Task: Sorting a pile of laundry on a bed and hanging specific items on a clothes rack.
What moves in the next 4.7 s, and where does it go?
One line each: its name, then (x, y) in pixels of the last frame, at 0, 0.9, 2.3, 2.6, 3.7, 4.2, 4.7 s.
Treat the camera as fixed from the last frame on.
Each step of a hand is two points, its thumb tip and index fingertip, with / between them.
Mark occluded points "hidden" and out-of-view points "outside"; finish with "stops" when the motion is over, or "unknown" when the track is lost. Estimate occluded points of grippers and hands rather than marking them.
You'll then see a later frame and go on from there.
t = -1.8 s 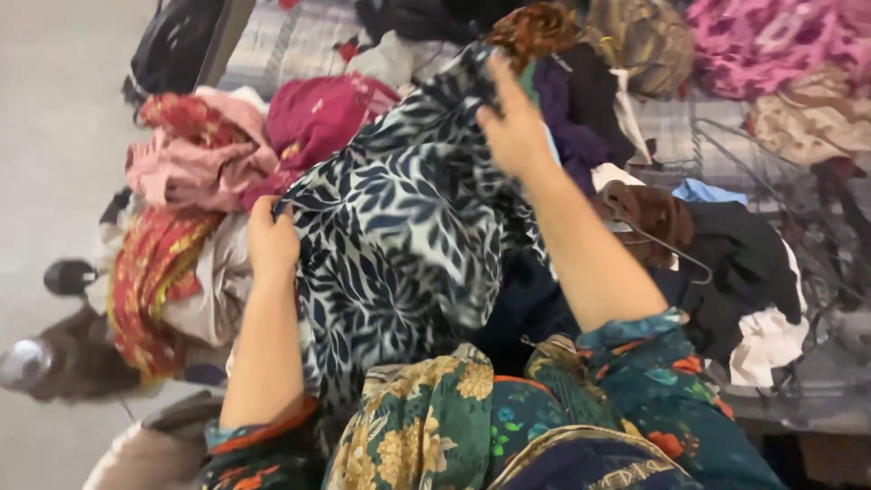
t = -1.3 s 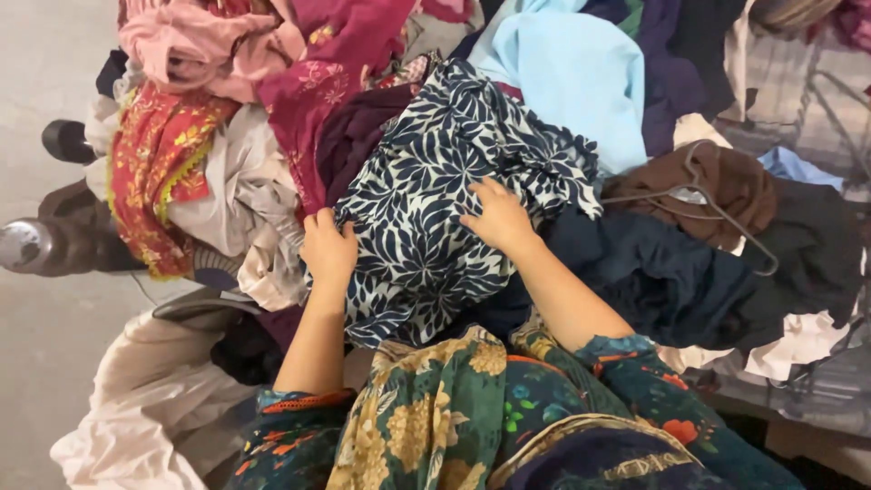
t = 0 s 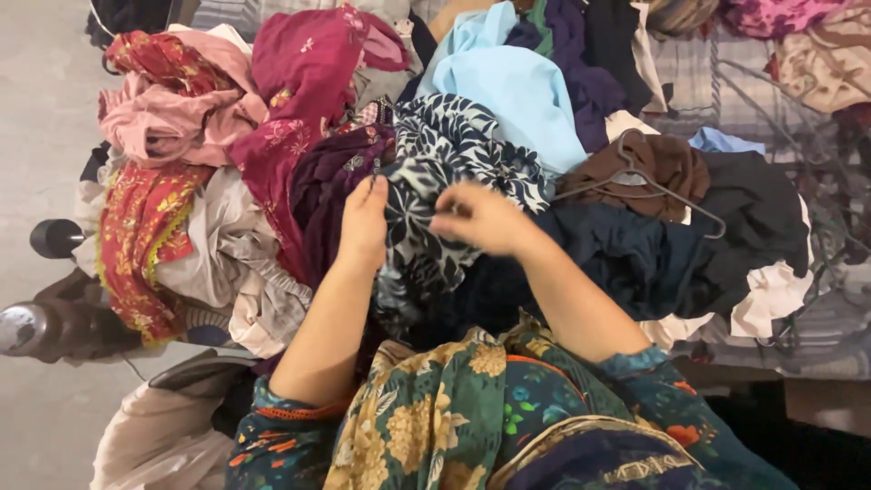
navy and white leaf-print shirt: (442, 184) (467, 166) (476, 209) (471, 221) (480, 211) (463, 219) (458, 216)
left hand: (385, 177)/(400, 179) (491, 234)/(469, 201) (474, 277)/(453, 254) (419, 194)/(429, 162) (501, 245)/(471, 213) (480, 272)/(472, 247) (492, 273)/(481, 243)
right hand: (437, 213)/(444, 197) (512, 154)/(501, 158) (578, 151)/(592, 147) (562, 177)/(585, 155) (538, 219)/(520, 186) (526, 225)/(515, 212) (505, 246)/(505, 215)

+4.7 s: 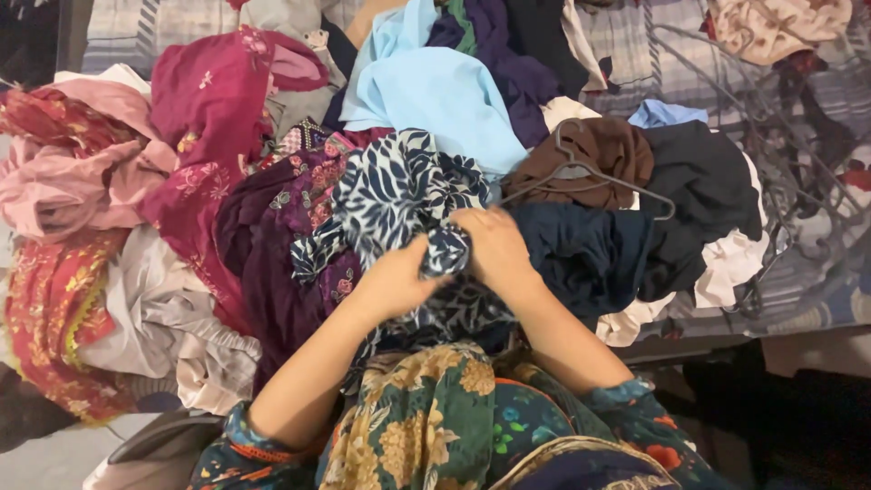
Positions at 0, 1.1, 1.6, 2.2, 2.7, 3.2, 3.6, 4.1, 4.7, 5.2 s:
navy and white leaf-print shirt: (406, 225) (443, 258) (445, 247) (457, 260) (442, 255) (454, 245) (471, 254) (456, 218) (463, 145) (462, 136)
dark plastic hanger: (585, 177) (585, 177) (585, 177) (585, 177) (585, 177) (585, 177) (585, 177) (585, 177) (595, 133) (640, 109)
plain dark navy garment: (578, 259) (578, 259) (578, 259) (578, 259) (578, 259) (578, 259) (578, 259) (578, 259) (578, 259) (589, 151)
left hand: (447, 279)/(432, 248) (445, 253)/(410, 218) (449, 226)/(411, 196) (442, 229)/(405, 191) (407, 195)/(418, 163) (379, 169)/(383, 150) (416, 190)/(425, 179) (435, 221)/(464, 183) (457, 114)/(438, 97) (435, 89)/(418, 74)
right hand: (458, 248)/(452, 218) (503, 199)/(488, 174) (507, 178)/(493, 156) (500, 193)/(494, 155) (462, 254)/(466, 189) (506, 201)/(501, 168) (521, 230)/(515, 186) (501, 181)/(489, 158) (529, 149)/(552, 124) (622, 111)/(640, 116)

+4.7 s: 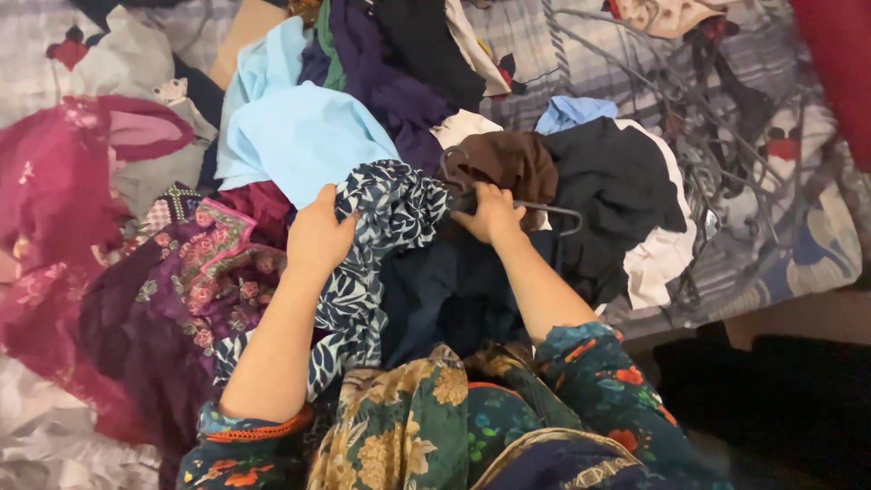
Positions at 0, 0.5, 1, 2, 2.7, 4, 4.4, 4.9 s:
navy and white leaf-print shirt: (370, 245) (365, 238) (369, 246) (449, 381) (422, 393) (380, 430) (367, 407) (335, 430)
dark plastic hanger: (514, 207) (549, 200) (412, 368) outside outside outside outside outside
plain dark navy garment: (449, 293) (481, 282) (454, 278) hidden hidden (358, 414) (355, 403) (396, 407)
left hand: (357, 214)/(334, 197) (324, 195)/(302, 182) (340, 159)/(326, 133) (419, 434)/(410, 387) (358, 319)/(350, 310) (322, 448)/(280, 450) (250, 362)/(248, 336) (225, 338)/(193, 362)
right hand: (456, 216)/(477, 184) (538, 184)/(557, 189) (424, 407)/(433, 360) (396, 308)/(394, 280) (497, 328)/(488, 308) (536, 200)/(556, 220) (519, 200)/(549, 218) (426, 397)/(433, 353)

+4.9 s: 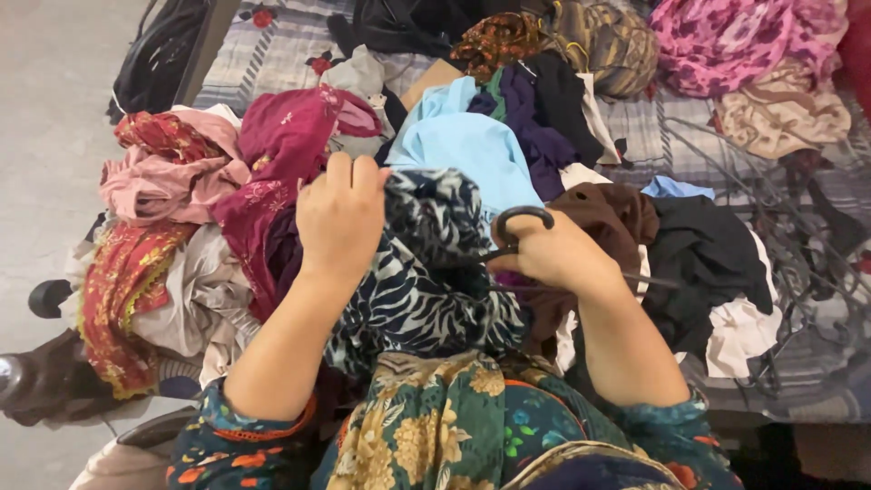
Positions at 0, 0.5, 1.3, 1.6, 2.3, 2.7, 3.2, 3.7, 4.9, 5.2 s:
navy and white leaf-print shirt: (422, 272) (412, 241) (388, 265) (430, 295) (396, 293) (382, 297) (371, 290) (378, 307) (443, 174) (483, 227)
dark plastic hanger: (524, 259) (541, 252) (562, 253) (553, 249) (526, 235) (496, 204) (415, 171) (395, 184) (525, 178) (533, 178)
plain dark navy garment: (465, 279) (473, 257) (458, 238) (446, 243) (454, 251) (421, 236) (392, 223) (394, 246) (476, 168) (465, 200)
left hand: (385, 172)/(364, 178) (434, 286)/(438, 285) (118, 151)/(109, 162) (390, 239)/(369, 220) (439, 197)/(422, 192) (374, 203)/(354, 204) (304, 205)/(276, 207) (302, 195)/(287, 186) (469, 289)/(453, 267) (410, 283)/(391, 293)
right hand: (489, 277)/(502, 246) (506, 244)/(523, 232) (555, 252)/(574, 236) (545, 249)/(565, 232) (496, 238)/(527, 224) (462, 279)/(471, 292) (514, 218)/(507, 202) (576, 294)/(549, 259) (538, 112)/(567, 80) (585, 93)/(589, 102)

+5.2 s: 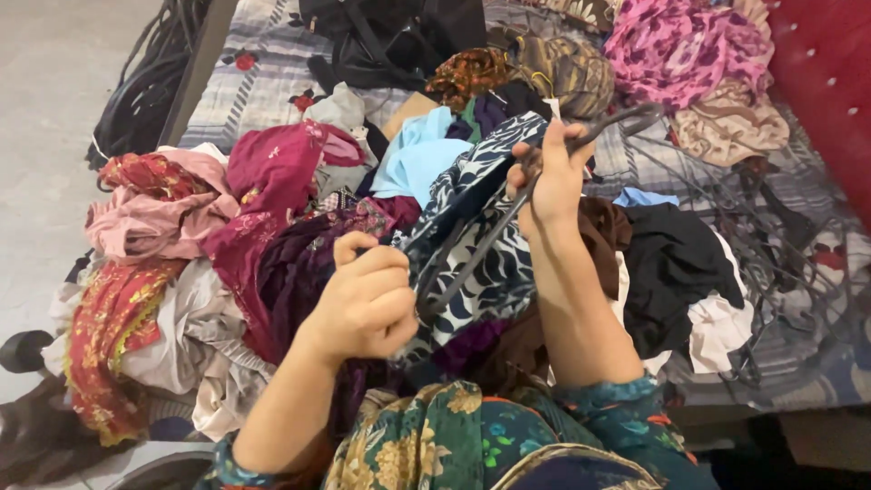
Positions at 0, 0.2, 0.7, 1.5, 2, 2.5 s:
navy and white leaf-print shirt: (476, 245) (468, 255) (457, 278) (450, 289) (473, 291) (566, 318)
dark plastic hanger: (517, 201) (508, 200) (522, 184) (524, 194) (554, 187) (821, 324)
plain dark navy garment: (456, 225) (461, 235) (451, 232) (464, 227) (439, 205) (659, 324)
left hand: (412, 298)/(395, 308) (418, 328)/(406, 326) (418, 233)/(399, 231) (370, 228)/(377, 209) (373, 189)/(365, 169) (531, 347)/(524, 316)
right hand: (558, 126)/(561, 134) (544, 132)/(551, 139) (534, 161)/(533, 153) (537, 214)/(547, 178) (560, 205)/(577, 198) (800, 343)/(843, 358)

